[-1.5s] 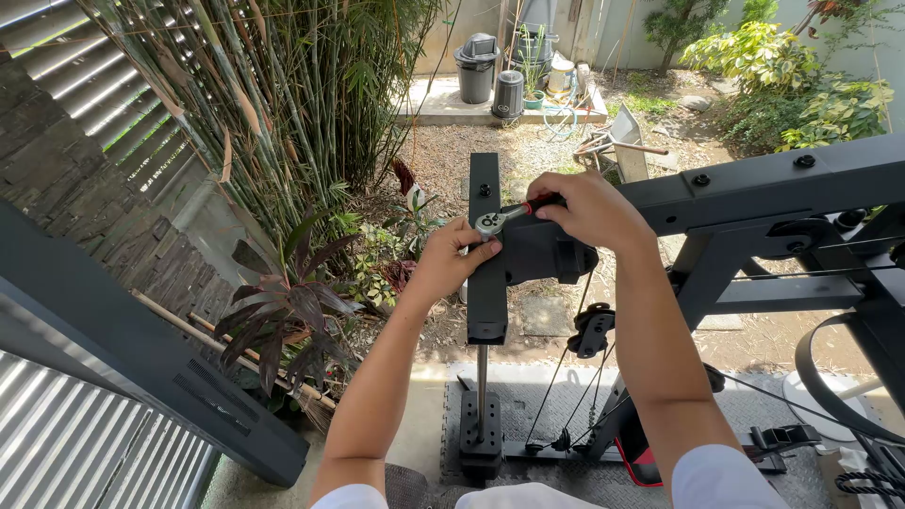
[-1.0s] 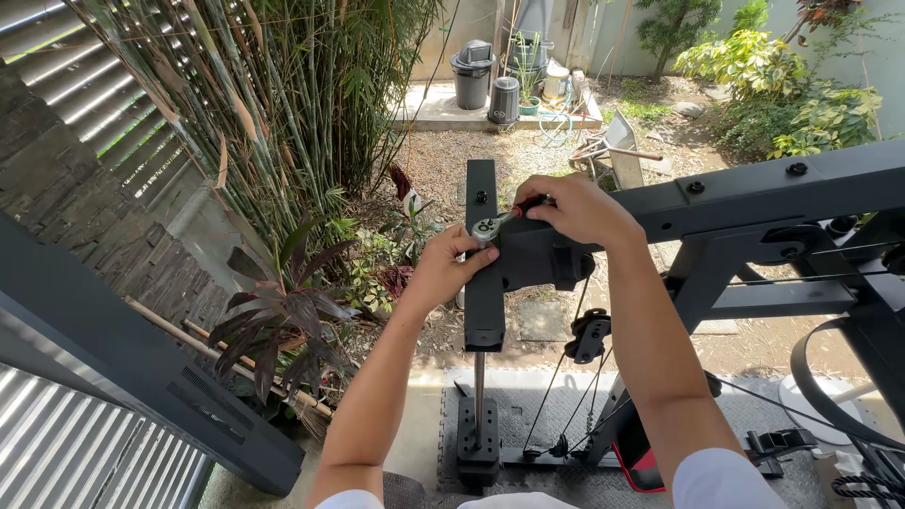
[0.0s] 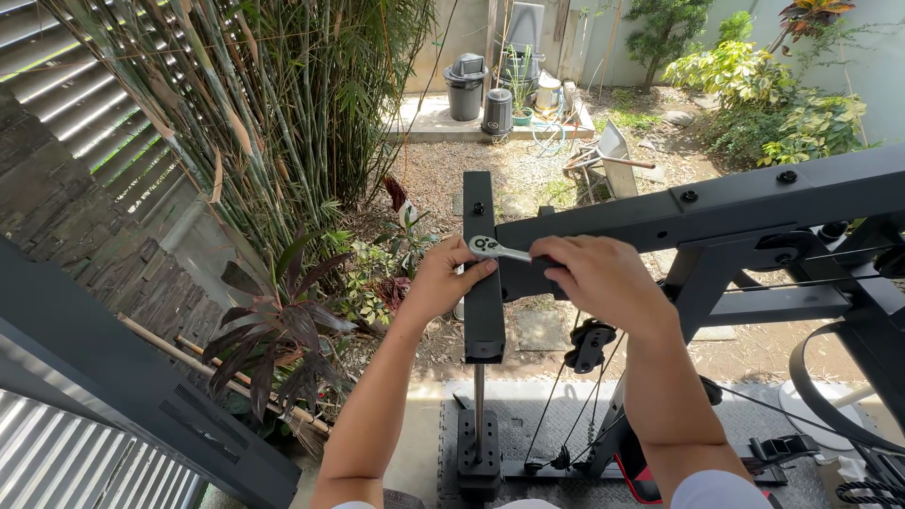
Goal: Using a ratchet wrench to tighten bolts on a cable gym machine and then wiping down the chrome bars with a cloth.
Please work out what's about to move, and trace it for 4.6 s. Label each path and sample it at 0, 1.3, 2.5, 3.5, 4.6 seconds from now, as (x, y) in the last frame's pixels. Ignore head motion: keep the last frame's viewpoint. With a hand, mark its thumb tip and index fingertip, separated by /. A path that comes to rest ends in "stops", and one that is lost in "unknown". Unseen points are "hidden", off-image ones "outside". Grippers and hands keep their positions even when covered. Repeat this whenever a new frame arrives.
chrome ratchet wrench with red and black handle: (515, 254) (518, 235) (518, 237) (513, 255) (514, 234)
right hand: (544, 276)/(535, 256) (551, 237)/(541, 224) (550, 242)/(535, 224) (546, 283)/(529, 261) (546, 241)/(530, 222)

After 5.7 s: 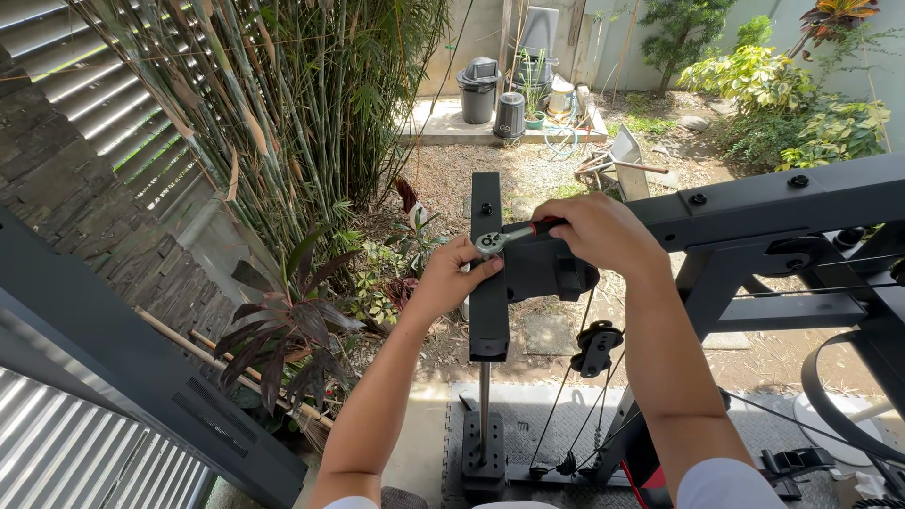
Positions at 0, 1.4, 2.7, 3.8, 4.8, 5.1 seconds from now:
chrome ratchet wrench with red and black handle: (520, 233) (523, 252) (525, 262) (516, 273) (527, 234) (524, 267)
right hand: (553, 234)/(538, 220) (552, 265)/(541, 246) (550, 288)/(534, 261) (535, 310)/(525, 280) (544, 239)/(533, 223) (541, 301)/(532, 277)

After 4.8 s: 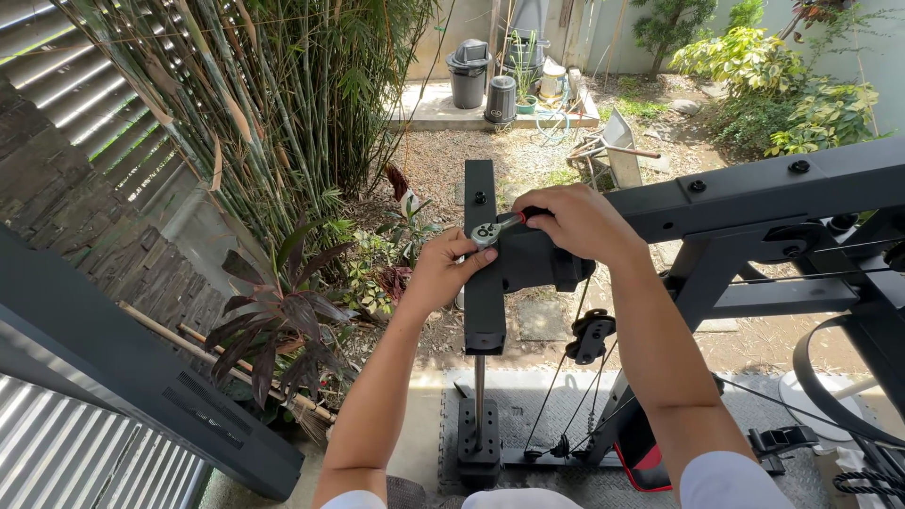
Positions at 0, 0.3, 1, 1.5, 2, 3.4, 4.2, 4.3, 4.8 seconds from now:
chrome ratchet wrench with red and black handle: (512, 222) (510, 256) (516, 249) (518, 245) (514, 229) (518, 236) (516, 254) stops
right hand: (530, 226)/(518, 211) (527, 291)/(517, 266) (535, 271)/(523, 246) (533, 262)/(530, 239) (533, 230)/(523, 213) (535, 251)/(533, 232) (530, 270)/(534, 253) (529, 264)/(531, 246) (527, 262)/(530, 247)

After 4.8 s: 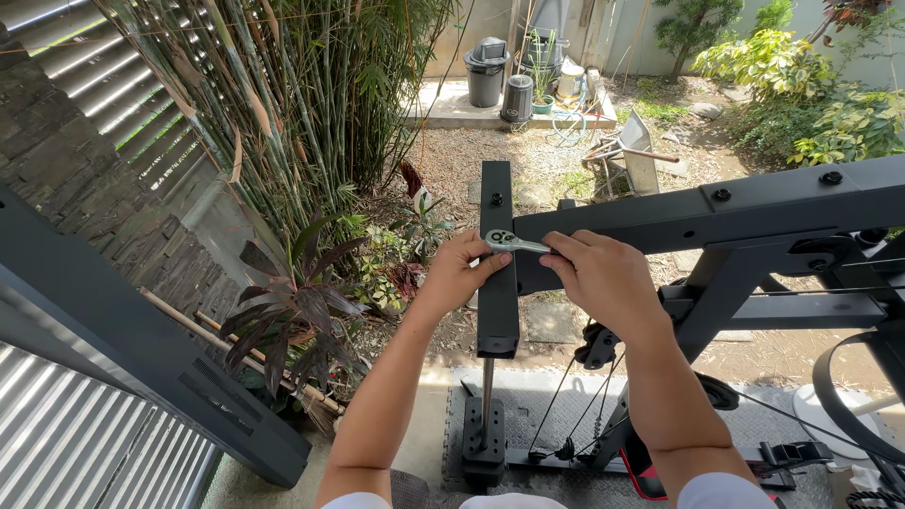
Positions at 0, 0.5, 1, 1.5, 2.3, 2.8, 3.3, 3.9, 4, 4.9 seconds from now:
chrome ratchet wrench with red and black handle: (532, 246) (538, 244) (541, 252) (534, 256) (528, 255) (523, 246) (524, 237) (519, 203) (519, 204) (512, 168)
left hand: (508, 261)/(504, 252) (519, 335)/(512, 314) (528, 332)/(515, 322) (526, 328)/(511, 323) (498, 323)/(491, 321) (491, 258)/(488, 253) (493, 253)/(490, 245) (491, 235)/(497, 230) (490, 231)/(497, 226) (483, 186)/(485, 182)
right hand: (542, 258)/(547, 242) (550, 252)/(535, 237) (619, 242)/(613, 281) (607, 263)/(598, 298) (534, 262)/(534, 249) (532, 259)/(532, 245) (533, 243)/(534, 233) (527, 204)/(524, 196) (526, 204)/(523, 196) (517, 171)/(519, 164)

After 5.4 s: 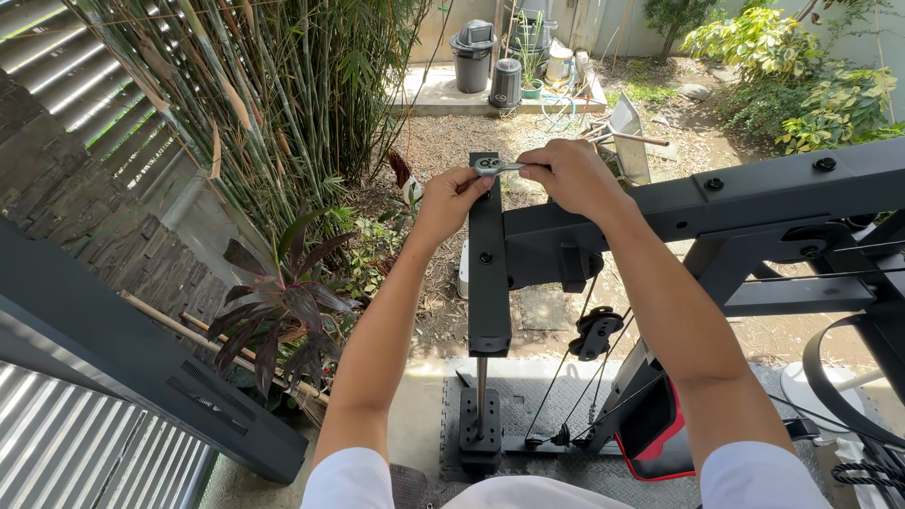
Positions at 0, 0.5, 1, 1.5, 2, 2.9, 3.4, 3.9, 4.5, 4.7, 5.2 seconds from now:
left hand: (490, 181)/(490, 179) (487, 175)/(489, 174) (489, 174)/(488, 173) (489, 179)/(487, 178) (486, 184)/(491, 182) (488, 192)/(492, 186) (485, 191)/(489, 186) (488, 195)/(492, 192) (491, 200)/(495, 195) stops
right hand: (522, 173)/(518, 163) (536, 175)/(533, 158) (537, 170)/(539, 156) (538, 177)/(543, 163) (541, 171)/(547, 161) (534, 191)/(541, 177) (532, 188)/(541, 174) (535, 191)/(544, 176) (541, 187)/(547, 177) (539, 189)/(546, 179) (541, 183)/(541, 170)

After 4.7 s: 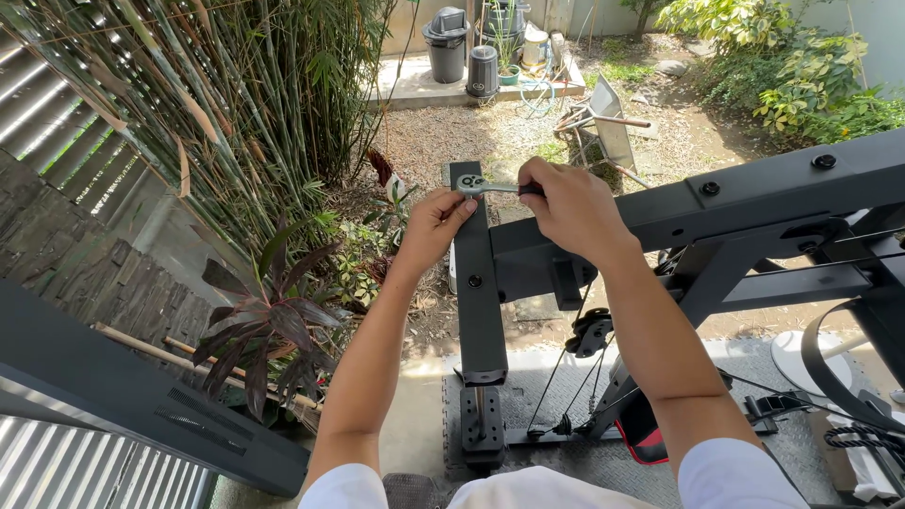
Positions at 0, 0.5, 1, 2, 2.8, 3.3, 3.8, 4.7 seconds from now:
chrome ratchet wrench with red and black handle: (505, 187) (505, 180) (502, 193) (480, 466) (456, 499) outside outside outside
left hand: (474, 206)/(476, 197) (476, 203)/(478, 196) (473, 201)/(473, 195) (458, 453)/(459, 433) (427, 455)/(435, 455) outside outside outside
right hand: (521, 196)/(528, 186) (523, 189)/(522, 175) (514, 210)/(511, 193) (502, 507)/(478, 463) (445, 493)/(432, 475) outside/(501, 501) outside outside

